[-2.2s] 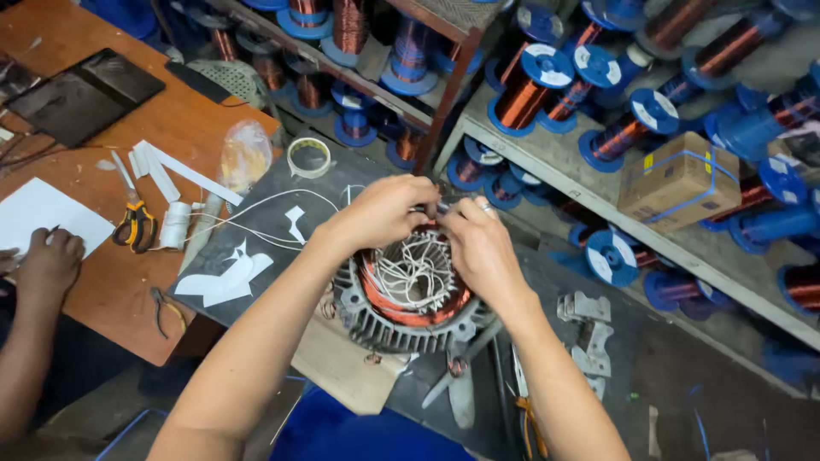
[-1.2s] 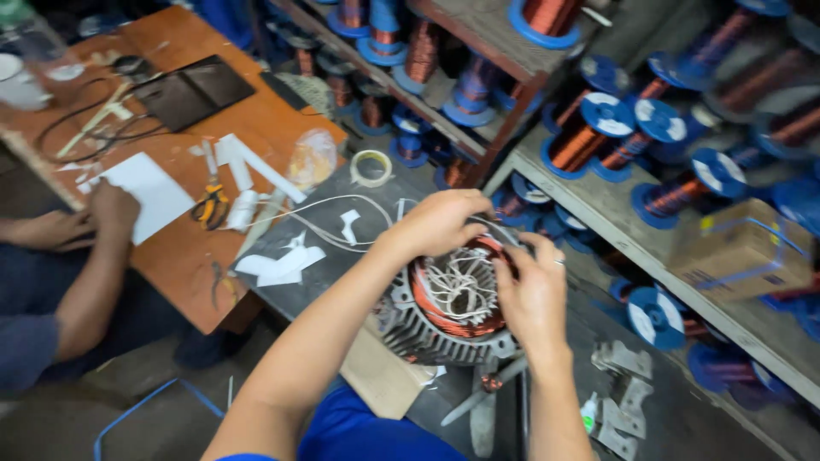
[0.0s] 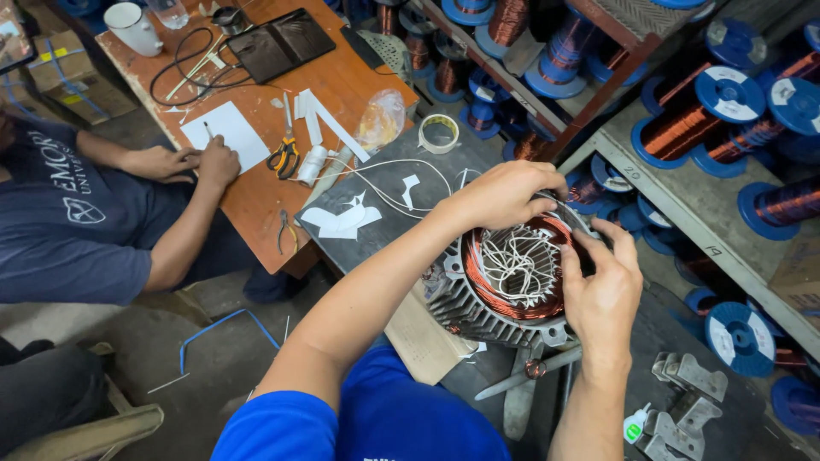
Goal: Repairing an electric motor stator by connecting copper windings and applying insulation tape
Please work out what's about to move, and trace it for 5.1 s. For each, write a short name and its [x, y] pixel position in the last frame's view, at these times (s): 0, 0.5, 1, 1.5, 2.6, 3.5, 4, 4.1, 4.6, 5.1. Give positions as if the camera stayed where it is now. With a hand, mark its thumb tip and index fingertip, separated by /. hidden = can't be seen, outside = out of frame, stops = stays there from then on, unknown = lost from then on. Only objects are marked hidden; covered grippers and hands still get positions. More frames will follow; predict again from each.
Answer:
right hand: [566, 247]/[575, 231] [568, 247]/[575, 230] [570, 247]/[576, 231] [570, 247]/[576, 231] [570, 248]/[577, 231] [572, 248]/[578, 232] [587, 248]/[583, 233] [587, 249]/[583, 233] [582, 249]/[581, 226] [578, 251]/[576, 227]

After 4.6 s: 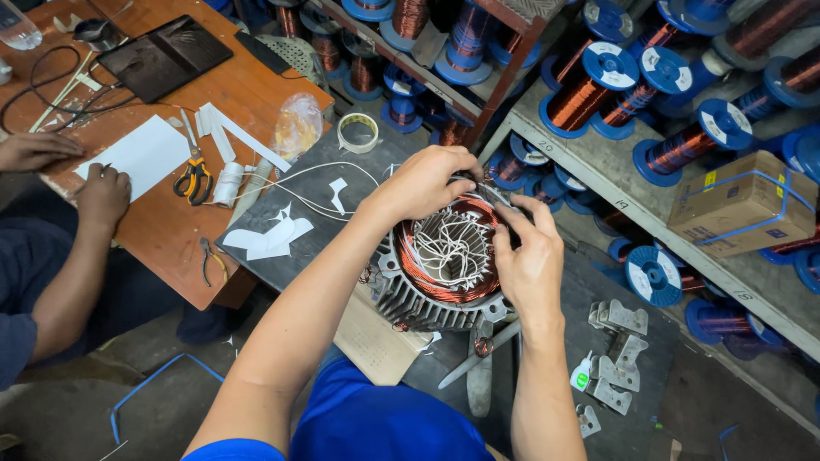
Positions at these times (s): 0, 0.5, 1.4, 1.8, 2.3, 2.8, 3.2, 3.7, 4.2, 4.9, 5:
finned motor stator with copper windings: [445, 256] [446, 257] [447, 256] [449, 257] [451, 255] [449, 254] [449, 254] [449, 254] [455, 248] [445, 285] [440, 269]
small white insulation paper piece: [241, 238] [241, 238] [241, 238] [241, 238] [226, 246] [406, 334] [506, 380] [571, 321] [555, 277] [555, 291] [548, 272]
left hand: [473, 185]/[479, 180] [472, 184]/[478, 180] [275, 255]/[279, 243] [246, 276]/[243, 272] [218, 243]/[201, 242] [375, 348]/[382, 341] [453, 397]/[454, 357] [359, 166]/[381, 170] [410, 145]/[435, 171] [405, 205]/[428, 215] [398, 180]/[423, 193]
right hand: [502, 227]/[497, 206] [499, 229]/[493, 207] [499, 233]/[494, 211] [501, 233]/[499, 209] [518, 229]/[521, 202] [523, 346]/[505, 328] [505, 384]/[497, 382] [572, 322]/[581, 317] [554, 283]/[554, 280] [544, 295]/[537, 296] [532, 277]/[531, 276]

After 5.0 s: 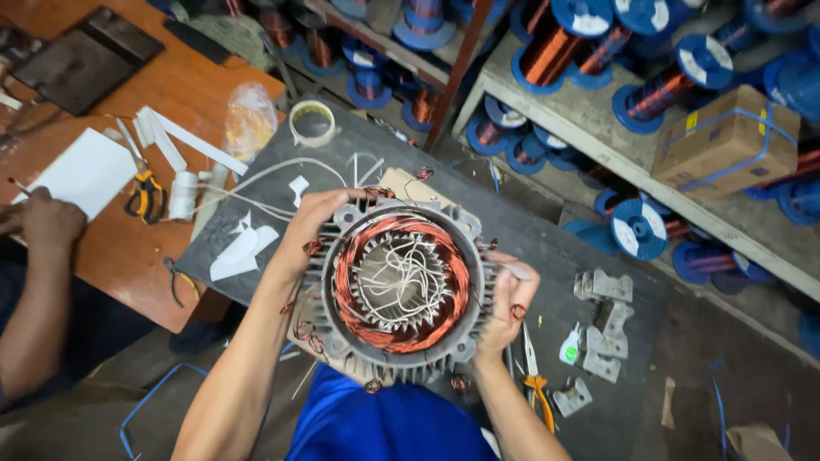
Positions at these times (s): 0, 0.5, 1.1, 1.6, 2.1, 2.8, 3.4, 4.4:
finned motor stator with copper windings: [400, 287] [379, 225] [431, 267] [388, 240] [413, 257] [394, 266] [418, 238] [406, 286]
small white insulation paper piece: [519, 270] [482, 183] [465, 167] [450, 153] [370, 104] [395, 152] [433, 131] [434, 218]
brown cardboard sheet: [407, 190] [407, 190] [407, 190] [407, 190] [351, 267] [368, 279] [377, 289] [379, 345]
left hand: [348, 186]/[381, 194] [332, 148]/[337, 162] [347, 219]/[369, 210] [296, 215]/[327, 209] [343, 219]/[350, 209] [363, 198]/[352, 184] [389, 202]/[381, 181] [424, 205]/[425, 177]
right hand: [506, 270]/[506, 268] [474, 199]/[486, 189] [506, 194]/[504, 199] [440, 172]/[437, 164] [378, 130]/[374, 121] [401, 164]/[399, 155] [432, 146]/[427, 144] [459, 218]/[460, 215]

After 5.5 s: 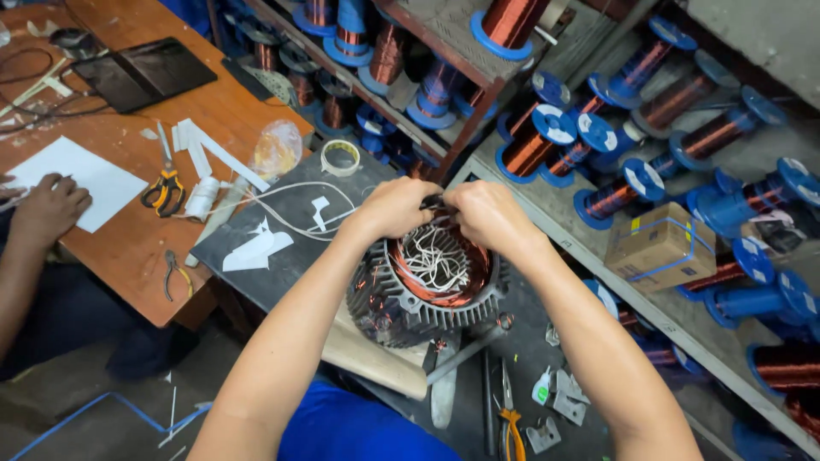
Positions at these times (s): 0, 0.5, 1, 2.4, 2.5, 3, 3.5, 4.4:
finned motor stator with copper windings: [429, 271] [426, 270] [428, 269] [433, 269] [432, 269] [434, 272] [438, 266] [439, 258]
left hand: [433, 215]/[438, 195] [434, 214]/[439, 197] [434, 214]/[439, 196] [458, 225]/[456, 215] [462, 226]/[456, 214] [465, 225]/[461, 216] [458, 226]/[456, 220] [476, 249]/[481, 244]
right hand: [460, 216]/[460, 215] [465, 218]/[465, 218] [474, 229]/[471, 227] [483, 227]/[480, 225] [481, 229]/[479, 227] [477, 229]/[477, 228] [500, 217]/[497, 206] [522, 243]/[520, 233]

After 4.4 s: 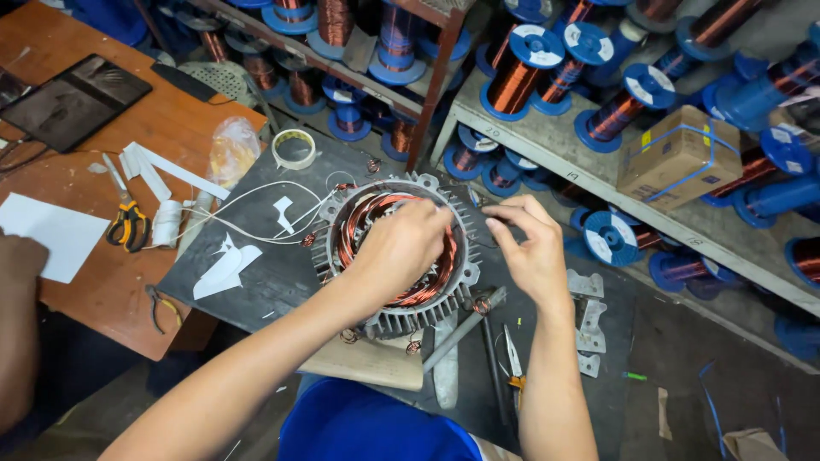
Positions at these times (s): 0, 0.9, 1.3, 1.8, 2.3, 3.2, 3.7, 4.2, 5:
left hand: [438, 235]/[444, 228] [501, 268]/[502, 271] [408, 194]/[406, 189] [421, 207]/[410, 197] [419, 209]/[410, 199] [414, 212]/[401, 194] [425, 209]/[422, 183] stops
right hand: [489, 218]/[484, 207] [565, 206]/[562, 195] [432, 212]/[433, 205] [426, 200]/[435, 214] [435, 210]/[441, 215] [433, 209]/[430, 210] [441, 216]/[443, 213] [440, 220]/[444, 222] [421, 201]/[436, 210]

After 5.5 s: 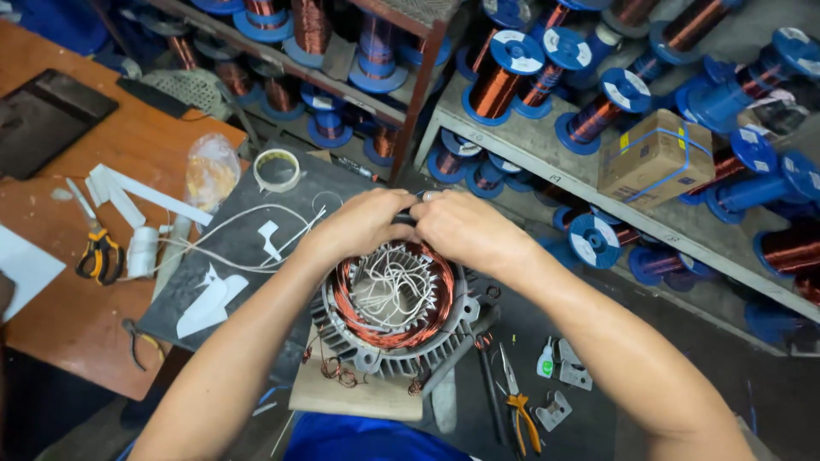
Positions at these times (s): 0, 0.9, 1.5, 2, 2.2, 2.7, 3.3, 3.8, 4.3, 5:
finned motor stator with copper windings: [392, 297] [391, 295] [387, 293] [392, 293] [392, 293] [392, 293] [385, 287] [356, 235] [358, 269] [377, 377]
brown cardboard sheet: [354, 389] [354, 389] [354, 389] [354, 389] [354, 389] [354, 389] [358, 392] [352, 367] [300, 353] [300, 353]
left hand: [420, 241]/[412, 224] [425, 234]/[427, 203] [421, 232]/[423, 201] [264, 245]/[288, 250] [300, 291]/[295, 309] [306, 366]/[311, 342] [345, 389]/[321, 342] [341, 381]/[326, 355] [272, 181]/[327, 195] [309, 314]/[361, 285]
right hand: [417, 225]/[432, 237] [433, 265]/[435, 245] [430, 267]/[432, 241] [515, 355]/[505, 340] [459, 371]/[456, 353] [444, 388]/[476, 332] [395, 352]/[430, 333] [392, 218]/[424, 193] [361, 298]/[416, 249] [426, 450]/[472, 404]

